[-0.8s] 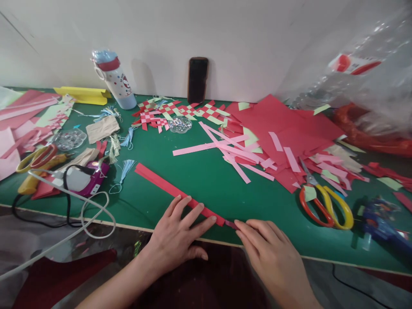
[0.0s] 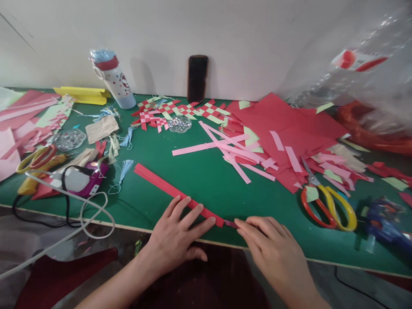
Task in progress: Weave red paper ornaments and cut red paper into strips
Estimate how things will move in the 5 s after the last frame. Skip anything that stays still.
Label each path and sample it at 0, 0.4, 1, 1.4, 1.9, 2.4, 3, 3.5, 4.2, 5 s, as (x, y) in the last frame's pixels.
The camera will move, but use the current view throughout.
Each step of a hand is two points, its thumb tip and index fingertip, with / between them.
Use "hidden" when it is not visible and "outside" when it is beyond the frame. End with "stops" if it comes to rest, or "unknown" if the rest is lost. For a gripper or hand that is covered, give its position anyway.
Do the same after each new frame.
small purple craft knife: (232, 224) (233, 223) (234, 222) (232, 220) (231, 218) (231, 219) (229, 217) (228, 215) (224, 215) (222, 211)
left hand: (209, 259)/(216, 220) (209, 260)/(216, 220) (208, 257)/(216, 221) (207, 257)/(216, 221) (208, 260)/(216, 221) (208, 259)/(208, 211) (208, 260)/(207, 212) (208, 261)/(208, 211) (208, 260)/(203, 207) (209, 257)/(203, 207)
right hand: (246, 228)/(237, 222) (246, 227)/(237, 221) (245, 224)/(237, 219) (243, 222)/(234, 217) (241, 221)/(233, 216) (240, 222)/(232, 217) (239, 219)/(231, 215) (237, 217)/(229, 212) (233, 215)/(226, 212) (230, 212)/(224, 210)

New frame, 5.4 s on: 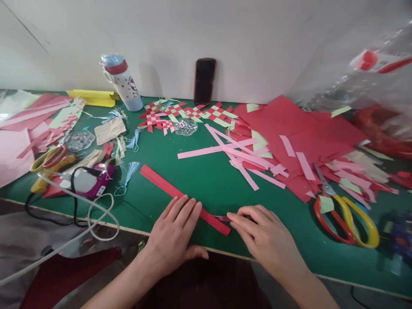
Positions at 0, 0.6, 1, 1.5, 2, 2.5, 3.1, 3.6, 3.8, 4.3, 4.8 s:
small purple craft knife: (226, 219) (224, 217) (224, 219) (221, 217) (221, 215) (219, 214) (217, 216) (217, 212) (215, 213) (213, 211) (214, 209)
left hand: (210, 258)/(203, 207) (206, 258)/(198, 206) (205, 255)/(200, 208) (205, 255)/(201, 208) (205, 255)/(201, 209) (206, 257)/(201, 208) (205, 255)/(197, 207) (205, 256)/(197, 207) (206, 256)/(196, 205) stops
right hand: (236, 220)/(229, 217) (234, 217)/(227, 214) (233, 220)/(226, 218) (231, 218)/(225, 216) (230, 216)/(224, 214) (228, 214)/(222, 212) (227, 215)/(220, 213) (225, 213)/(219, 210) (224, 213)/(218, 210) (221, 212)/(216, 209) (222, 210)/(216, 206)

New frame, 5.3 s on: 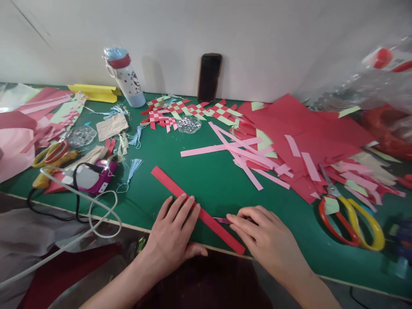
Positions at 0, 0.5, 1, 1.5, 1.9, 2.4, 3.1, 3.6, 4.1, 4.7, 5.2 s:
small purple craft knife: (225, 221) (224, 220) (220, 218) (219, 216) (216, 214) (222, 216) (220, 219) (217, 217) stops
right hand: (235, 221)/(228, 218) (233, 222)/(225, 217) (230, 219)/(223, 215) (228, 216)/(221, 213) (225, 215)/(219, 211) (230, 218)/(224, 213) (229, 220)/(221, 216) (227, 217)/(220, 213) stops

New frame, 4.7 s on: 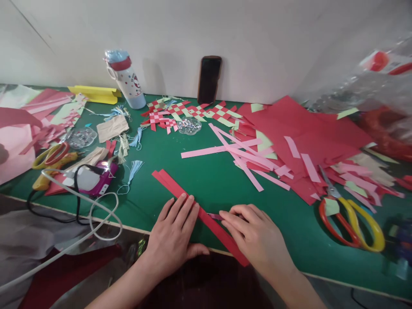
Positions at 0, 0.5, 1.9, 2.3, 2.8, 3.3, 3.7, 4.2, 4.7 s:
small purple craft knife: (218, 217) (218, 217) (216, 213) (213, 212) (212, 212) (214, 211) (212, 210) stops
right hand: (227, 218)/(220, 214) (227, 217)/(220, 213) (224, 214)/(218, 209) (222, 212)/(215, 208) (220, 213)/(214, 208) (222, 212)/(216, 208) (221, 212)/(214, 207) stops

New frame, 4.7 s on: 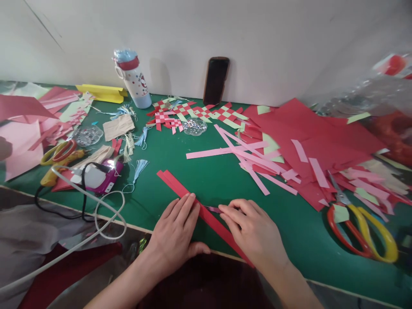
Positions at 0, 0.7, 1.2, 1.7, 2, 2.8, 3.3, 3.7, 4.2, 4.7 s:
folded red paper strip: (204, 214) (218, 227) stops
small purple craft knife: (218, 210) (230, 223) (230, 222) (229, 220) (227, 220) (227, 217) (225, 216) (225, 214) stops
left hand: (210, 251)/(198, 205) (218, 254)/(207, 208) (218, 256)/(204, 206) (219, 256)/(204, 206) (218, 256)/(204, 206) (219, 256)/(204, 205) (219, 257)/(204, 205) (218, 257)/(204, 206) (219, 256)/(204, 206) (212, 246)/(201, 201)
right hand: (225, 212)/(219, 207) (241, 225)/(233, 219) (239, 224)/(231, 218) (238, 223)/(231, 218) (237, 222)/(229, 217) (235, 220)/(228, 214) (233, 218)/(227, 214) (232, 217)/(226, 212) stops

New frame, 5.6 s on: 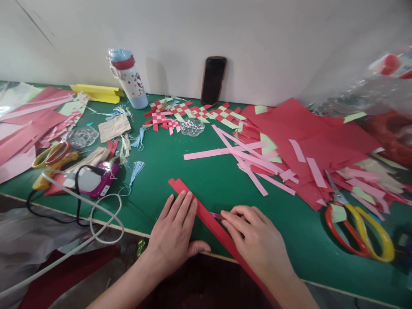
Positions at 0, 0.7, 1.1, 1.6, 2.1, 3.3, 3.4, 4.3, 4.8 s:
folded red paper strip: (221, 234) (220, 233) (219, 232) (219, 232) (219, 231) (222, 241) (221, 240) (225, 248) (224, 246)
small purple craft knife: (220, 217) (219, 213) (217, 209) (216, 207) (213, 206) (213, 211) (212, 210) (213, 213) (211, 211)
right hand: (228, 219)/(222, 214) (227, 215)/(221, 210) (225, 212)/(219, 207) (222, 210)/(217, 205) (219, 207)/(213, 203) (220, 213)/(215, 208) (220, 212)/(215, 207) (221, 216)/(216, 211) (219, 214)/(214, 208)

